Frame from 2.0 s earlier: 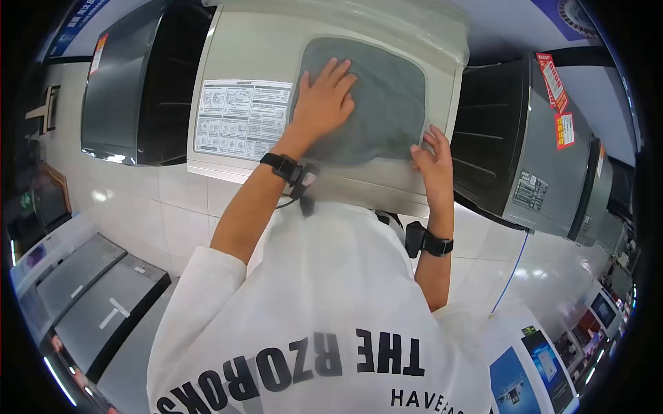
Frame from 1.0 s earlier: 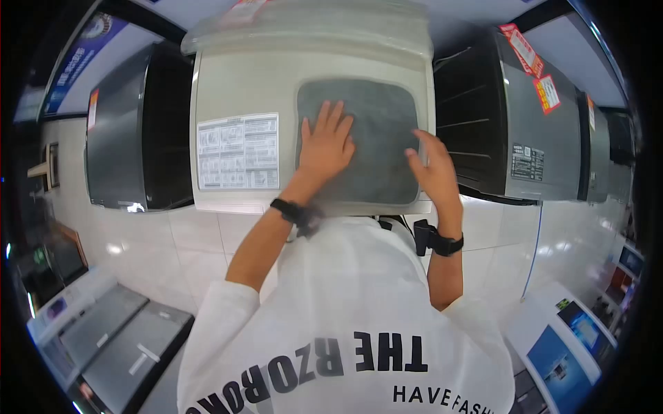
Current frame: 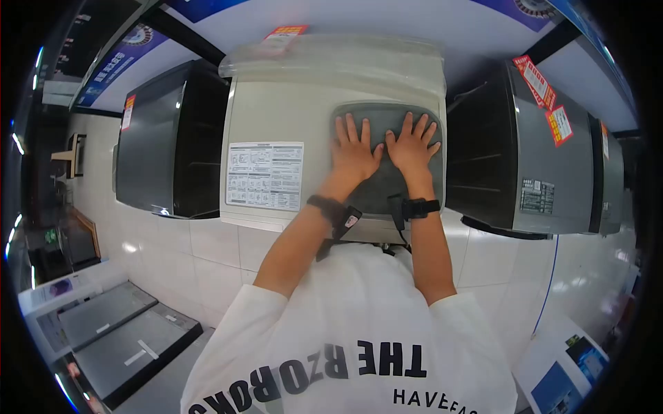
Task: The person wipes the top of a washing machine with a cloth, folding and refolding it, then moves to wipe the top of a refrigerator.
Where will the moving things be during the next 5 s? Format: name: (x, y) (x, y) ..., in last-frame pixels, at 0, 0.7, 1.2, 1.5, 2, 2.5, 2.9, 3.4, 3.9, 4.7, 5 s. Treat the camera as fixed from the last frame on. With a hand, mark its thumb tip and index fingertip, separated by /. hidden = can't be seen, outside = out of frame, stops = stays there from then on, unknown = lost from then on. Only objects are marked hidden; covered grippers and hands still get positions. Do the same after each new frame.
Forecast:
grey cloth: (385, 158) (383, 130) (364, 129) (338, 122) (279, 117) (275, 116) (297, 123) (375, 135) (389, 139) (280, 123) (264, 121)
left hand: (379, 148)/(362, 122) (381, 122)/(362, 95) (359, 117)/(350, 89) (330, 110)/(324, 85) (266, 97)/(259, 79) (262, 101)/(253, 84) (286, 107)/(271, 88) (370, 115)/(357, 88) (384, 116)/(377, 93) (268, 101)/(258, 81) (249, 108)/(239, 91)
right hand: (390, 133)/(411, 115) (393, 112)/(414, 98) (376, 108)/(400, 96) (349, 104)/(369, 90) (284, 91)/(307, 76) (278, 95)/(293, 78) (300, 99)/(316, 82) (386, 109)/(402, 96) (401, 114)/(419, 103) (280, 103)/(300, 81) (270, 109)/(283, 90)

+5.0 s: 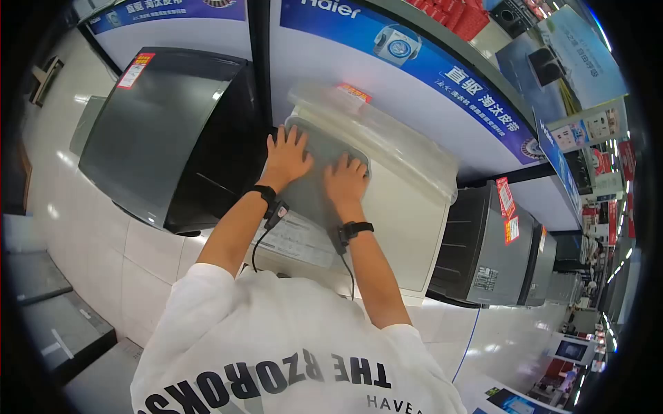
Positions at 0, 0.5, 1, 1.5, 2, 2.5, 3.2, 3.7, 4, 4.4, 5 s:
grey cloth: (318, 174) (328, 219) (379, 249) (392, 260) (371, 268) (324, 261) (315, 180) (326, 228) (344, 246) (388, 263) (400, 247)
left hand: (308, 155)/(302, 131) (303, 185)/(307, 177) (363, 211)/(366, 204) (380, 219)/(380, 214) (351, 226)/(352, 221) (286, 221)/(285, 215) (292, 178)/(296, 162) (309, 197)/(313, 186) (326, 204)/(329, 195) (373, 224)/(367, 218) (377, 191)/(377, 183)
right hand: (331, 167)/(347, 155) (361, 200)/(367, 191) (415, 233)/(419, 229) (429, 244)/(432, 242) (411, 254)/(413, 255) (373, 234)/(371, 239) (343, 183)/(349, 167) (371, 222)/(379, 212) (391, 234)/(397, 231) (432, 250)/(434, 254) (446, 226)/(449, 222)

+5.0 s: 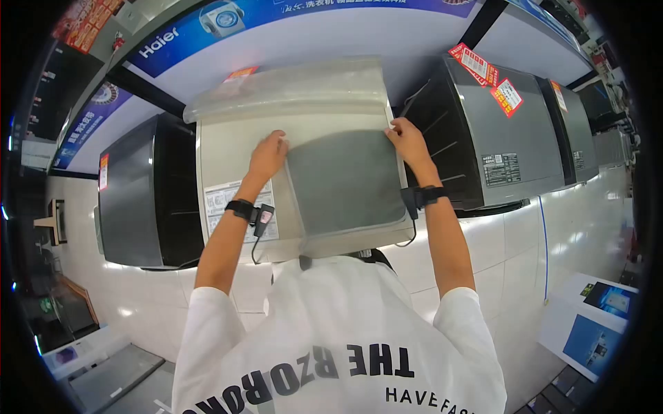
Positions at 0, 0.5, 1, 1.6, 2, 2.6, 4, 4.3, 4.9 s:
grey cloth: (345, 182) (338, 171) (288, 153) (234, 153) (240, 160) (310, 191) (282, 200) (265, 186) (271, 190)
left hand: (285, 142)/(283, 135) (328, 176)/(316, 148) (272, 150)/(263, 130) (220, 146)/(213, 131) (226, 156)/(217, 140) (288, 208)/(290, 189) (246, 221)/(252, 210) (226, 196)/(227, 192) (230, 225)/(229, 203)
right hand: (388, 132)/(393, 125) (357, 148)/(362, 128) (300, 137)/(312, 117) (241, 136)/(246, 119) (255, 141)/(253, 127) (339, 209)/(338, 187) (338, 228)/(332, 222) (329, 209)/(329, 201) (327, 209)/(338, 205)

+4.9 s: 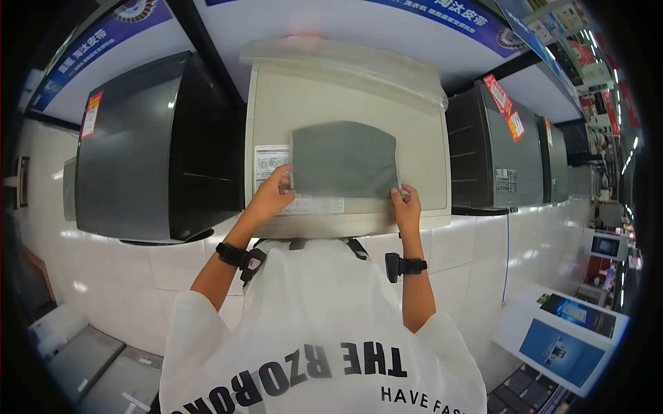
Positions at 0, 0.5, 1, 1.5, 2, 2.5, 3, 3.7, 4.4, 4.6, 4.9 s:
grey cloth: (344, 162) (350, 169) (356, 172) (366, 172) (396, 173) (397, 174) (412, 184) (405, 179) (407, 170) (414, 159) (406, 167)
left hand: (293, 193)/(291, 169) (289, 197)/(285, 185) (307, 197)/(291, 197) (328, 168)/(309, 164) (377, 142)/(367, 132) (369, 150)/(367, 139) (390, 157)/(391, 147) (375, 158)/(365, 152) (383, 186)/(375, 186) (386, 174)/(381, 177) (379, 187)/(374, 193)
right hand: (394, 190)/(399, 188) (400, 199)/(398, 194) (381, 146)/(378, 135) (376, 136)/(378, 133) (430, 159)/(430, 163) (421, 153)/(420, 149) (443, 170)/(444, 161) (432, 154)/(436, 150) (433, 187)/(432, 190) (442, 178)/(442, 183) (434, 183)/(434, 186)

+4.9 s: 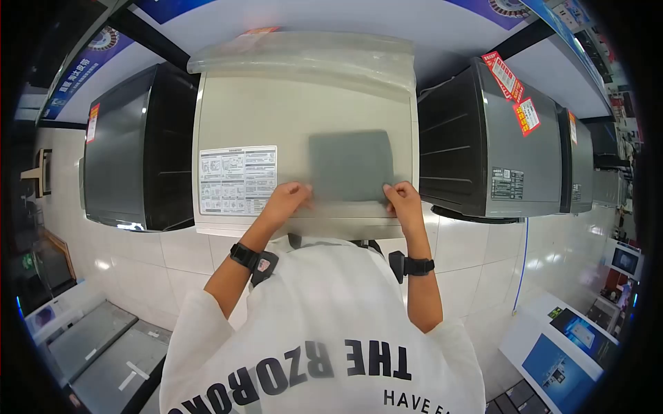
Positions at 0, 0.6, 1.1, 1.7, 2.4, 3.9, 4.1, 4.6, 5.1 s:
grey cloth: (350, 167) (355, 170) (360, 181) (355, 175) (248, 118) (354, 136) (378, 143) (363, 183) (347, 224)
left hand: (312, 190)/(310, 196) (343, 177)/(348, 166) (341, 197)/(345, 183) (350, 177)/(353, 149) (241, 122)/(237, 99) (355, 140)/(350, 113) (378, 148)/(375, 119) (339, 197)/(344, 172) (335, 240)/(345, 211)
right hand: (388, 186)/(391, 190) (380, 192)/(386, 184) (360, 187)/(371, 169) (359, 170)/(374, 152) (250, 114)/(257, 93) (366, 135)/(373, 116) (390, 143)/(398, 124) (373, 198)/(389, 167) (360, 250)/(372, 213)

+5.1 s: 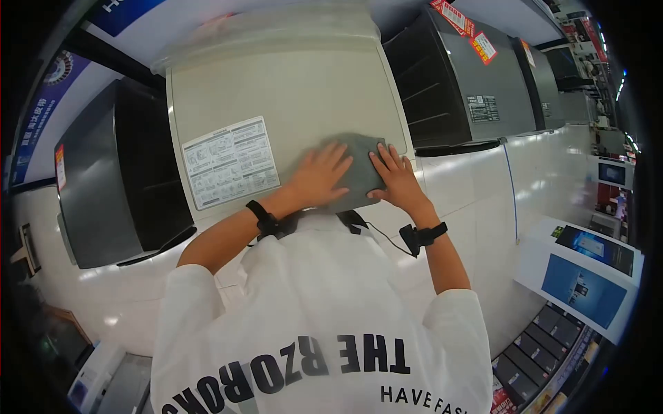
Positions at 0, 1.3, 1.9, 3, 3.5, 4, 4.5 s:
grey cloth: (352, 172) (310, 199) (307, 155) (383, 134) (375, 107) (361, 69) (348, 58)
left hand: (346, 190)/(347, 159) (290, 197)/(286, 178) (285, 154)/(273, 131) (380, 146)/(378, 125) (375, 117)/(370, 103) (358, 77)/(355, 58) (348, 78)/(343, 57)
right hand: (371, 196)/(372, 156) (330, 193)/(339, 172) (328, 132)/(343, 116) (385, 137)/(390, 118) (377, 110)/(379, 90) (368, 77)/(371, 60) (357, 67)/(365, 53)

